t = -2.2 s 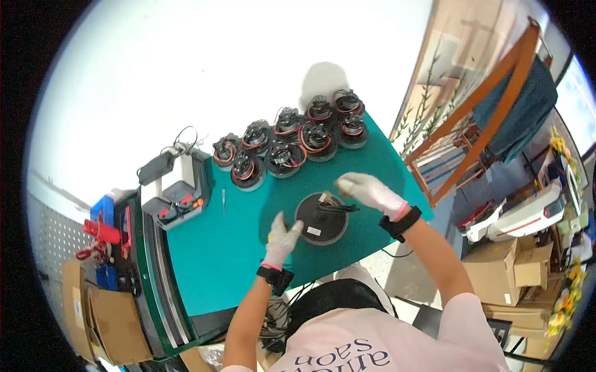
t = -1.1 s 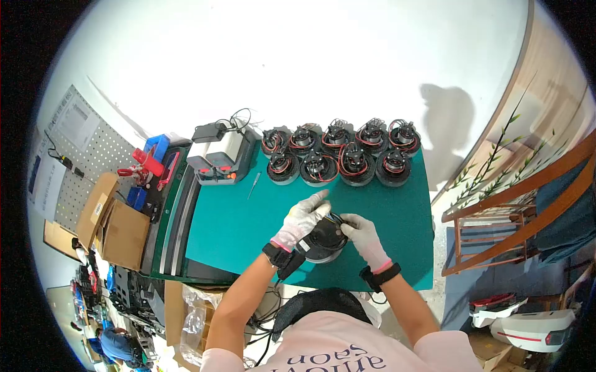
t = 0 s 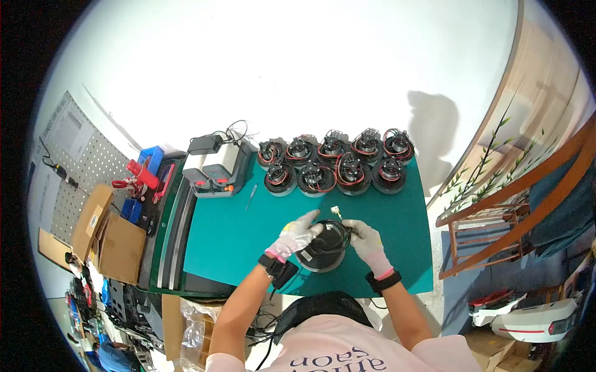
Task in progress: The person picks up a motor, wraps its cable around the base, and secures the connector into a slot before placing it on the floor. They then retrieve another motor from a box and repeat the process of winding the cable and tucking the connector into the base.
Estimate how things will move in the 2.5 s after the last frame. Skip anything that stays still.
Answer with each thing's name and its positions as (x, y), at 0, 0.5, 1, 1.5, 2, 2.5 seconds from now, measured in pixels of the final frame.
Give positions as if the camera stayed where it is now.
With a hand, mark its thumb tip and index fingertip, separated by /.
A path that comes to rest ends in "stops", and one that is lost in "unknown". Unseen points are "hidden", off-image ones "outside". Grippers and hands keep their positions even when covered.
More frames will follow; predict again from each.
left hand: (319, 228)/(317, 214) (320, 222)/(324, 218) (316, 226)/(319, 221) (319, 229)/(323, 224) (320, 230)/(324, 224) (313, 227)/(319, 222)
right hand: (350, 235)/(345, 222) (352, 235)/(345, 216) (351, 256)/(350, 260) (354, 213)/(345, 216) (323, 230)/(323, 233) (328, 252)/(334, 248)

